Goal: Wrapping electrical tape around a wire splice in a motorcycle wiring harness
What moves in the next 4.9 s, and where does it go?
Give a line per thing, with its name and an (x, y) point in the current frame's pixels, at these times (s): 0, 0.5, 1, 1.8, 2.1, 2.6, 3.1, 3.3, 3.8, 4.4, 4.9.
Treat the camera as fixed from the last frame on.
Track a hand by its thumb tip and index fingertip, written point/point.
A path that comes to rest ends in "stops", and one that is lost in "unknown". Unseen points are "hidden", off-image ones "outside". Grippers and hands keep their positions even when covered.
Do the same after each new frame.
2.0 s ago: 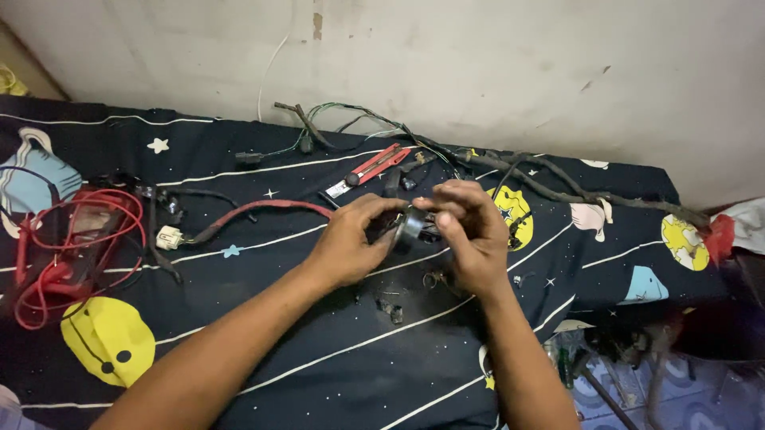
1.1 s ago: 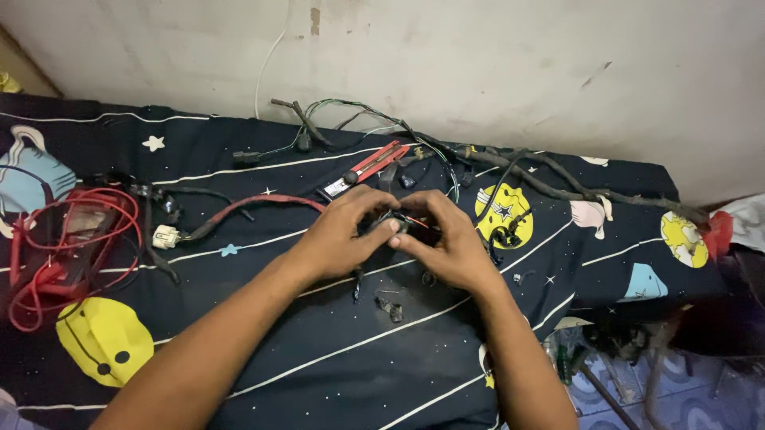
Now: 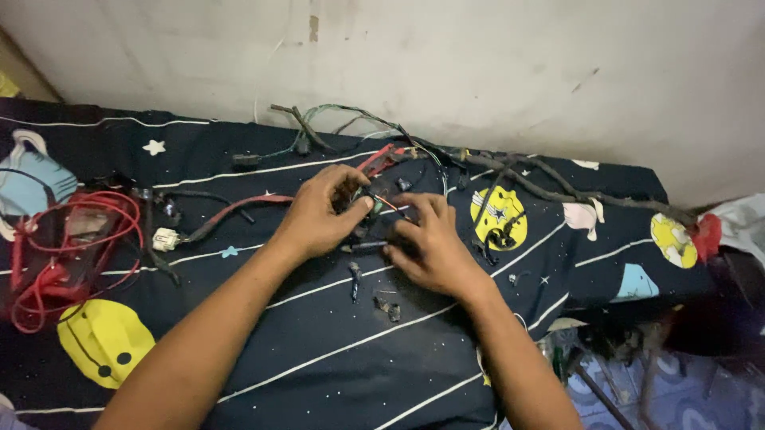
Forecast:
black electrical tape roll: (366, 204) (366, 205) (365, 205) (373, 212) stops
left hand: (368, 205)/(366, 186) (374, 212)/(375, 191) (372, 211)/(375, 191) (383, 224)/(389, 196) (384, 225)/(390, 196) (385, 224)/(392, 197) (383, 222)/(389, 205) (383, 223)/(389, 206) (383, 225)/(388, 208) (382, 226)/(385, 213) (383, 224)/(387, 206)
right hand: (389, 252)/(395, 238) (396, 229)/(410, 226) (396, 229)/(395, 210) (413, 208)/(402, 202) (404, 211)/(405, 214) (400, 212)/(400, 208) (398, 225)/(399, 212) (399, 221)/(396, 213) (403, 213)/(400, 220) (399, 221)/(393, 218) (395, 216)/(398, 213)

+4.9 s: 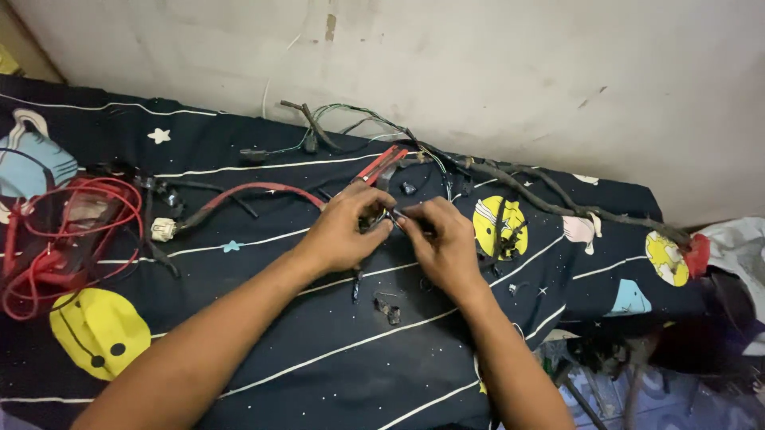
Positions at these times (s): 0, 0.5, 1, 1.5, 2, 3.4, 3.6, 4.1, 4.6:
black electrical tape roll: (377, 219) (376, 217) (375, 218) (375, 220) (378, 216) (401, 197) (403, 195) (401, 187) (396, 229)
left hand: (388, 227)/(393, 209) (390, 226)/(394, 209) (386, 226)/(394, 205) (384, 229)/(396, 199) (383, 231)/(397, 200) (403, 228)/(396, 204) (404, 224)/(400, 200) (405, 209)/(404, 196) (401, 232)/(381, 201)

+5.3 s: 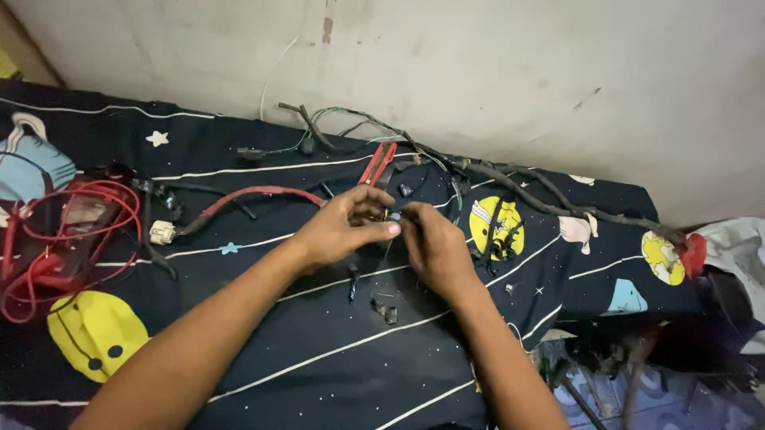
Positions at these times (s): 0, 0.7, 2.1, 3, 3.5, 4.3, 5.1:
black electrical tape roll: (385, 217) (382, 224) (388, 217) (396, 196) (395, 190) (384, 234) (382, 230)
left hand: (398, 233)/(394, 200) (394, 239)/(389, 204) (397, 233)/(378, 210) (398, 208)/(387, 190) (390, 193)/(391, 202) (374, 244)/(389, 207) (367, 249)/(398, 212)
right hand: (405, 225)/(403, 212) (405, 218)/(405, 197) (406, 216)/(399, 208) (394, 228)/(395, 226) (398, 224)/(401, 224) (405, 219)/(404, 213) (402, 226)/(404, 210)

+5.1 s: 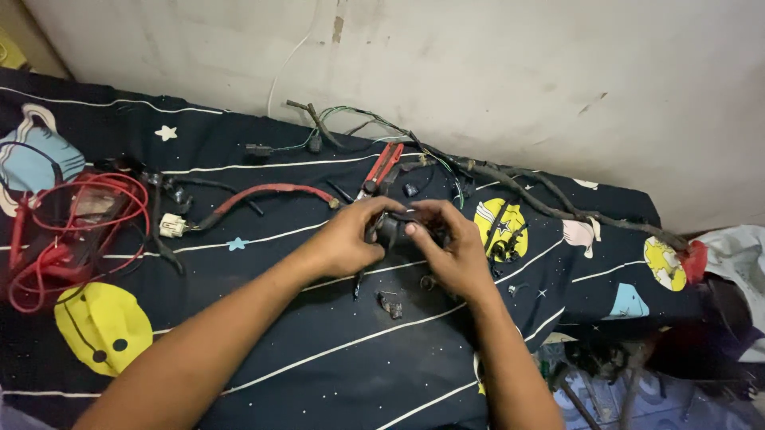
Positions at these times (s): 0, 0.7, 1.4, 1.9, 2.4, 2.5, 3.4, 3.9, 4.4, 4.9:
black electrical tape roll: (390, 229) (377, 215) (363, 210) (366, 215) (370, 212) (369, 208) (372, 211) stops
left hand: (374, 248)/(405, 212) (364, 234)/(391, 198) (381, 223)/(384, 203) (386, 221)/(386, 212) (388, 215)/(391, 207) (387, 212)/(392, 204) (378, 228)/(387, 202) stops
right hand: (411, 225)/(412, 210) (423, 223)/(423, 212) (421, 221)/(417, 214) (412, 231)/(415, 218) (400, 227)/(398, 212) (398, 223)/(398, 205) (399, 219)/(400, 208) (398, 223)/(401, 211) (399, 224)/(405, 222) (401, 227)/(403, 224)

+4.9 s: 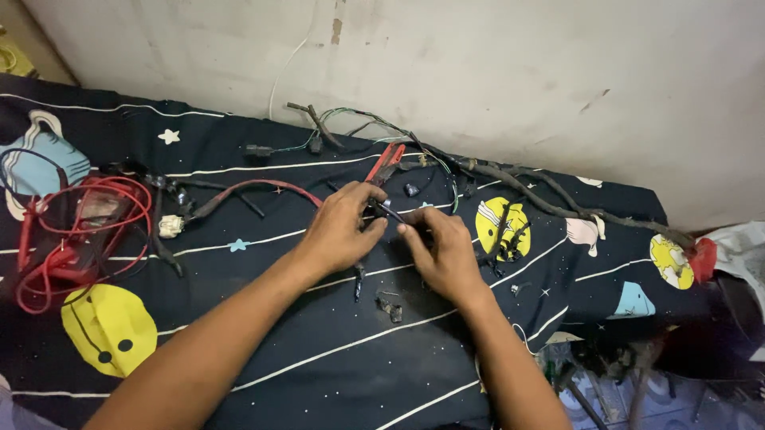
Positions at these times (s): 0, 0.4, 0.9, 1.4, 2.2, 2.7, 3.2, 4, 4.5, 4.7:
black electrical tape roll: (374, 211) (375, 212) (380, 217) (384, 217) (394, 214) (393, 195) (410, 204) (391, 236) (374, 224) (374, 223)
motorcycle wiring harness: (394, 215) (396, 216) (396, 219) (394, 228) (408, 219) (407, 215) (418, 218) (403, 219) (394, 221) (395, 222)
left hand: (381, 226)/(385, 201) (383, 227)/(388, 203) (385, 232)/(390, 211) (381, 237)/(379, 203) (399, 233)/(400, 207) (404, 216)/(405, 192) (402, 214)/(398, 188) (388, 238)/(396, 233) (382, 249)/(387, 218) (381, 242)/(384, 219)

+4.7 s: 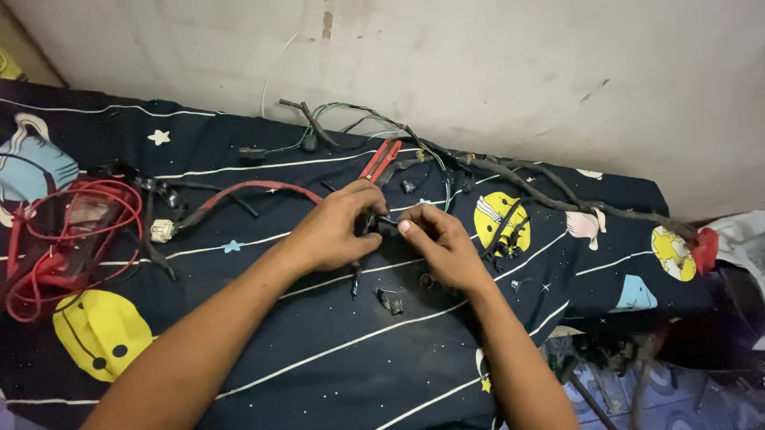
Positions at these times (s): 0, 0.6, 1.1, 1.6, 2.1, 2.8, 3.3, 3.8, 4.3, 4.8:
black electrical tape roll: (369, 222) (391, 219) (407, 203) (406, 208) (394, 242) (380, 239) (379, 228) (379, 217) (379, 206) (383, 202)
motorcycle wiring harness: (391, 221) (403, 213) (395, 218) (395, 217) (393, 222) (398, 235) (395, 222) stops
left hand: (377, 242)/(379, 218) (381, 232)/(386, 224) (384, 225)/(387, 219) (386, 231)/(384, 223) (379, 228)/(385, 221) (383, 242)/(383, 233) (372, 219)/(374, 211) (375, 220)/(379, 210) (378, 228)/(377, 213) (378, 225)/(375, 216)
right hand: (403, 225)/(399, 227) (395, 222)/(385, 195) (415, 212)/(407, 196) (427, 210)/(417, 197) (399, 249)/(396, 196) (401, 246)/(404, 226) (408, 237)/(412, 225) (398, 236)/(398, 209) (402, 232)/(402, 221) (401, 229)/(395, 223)

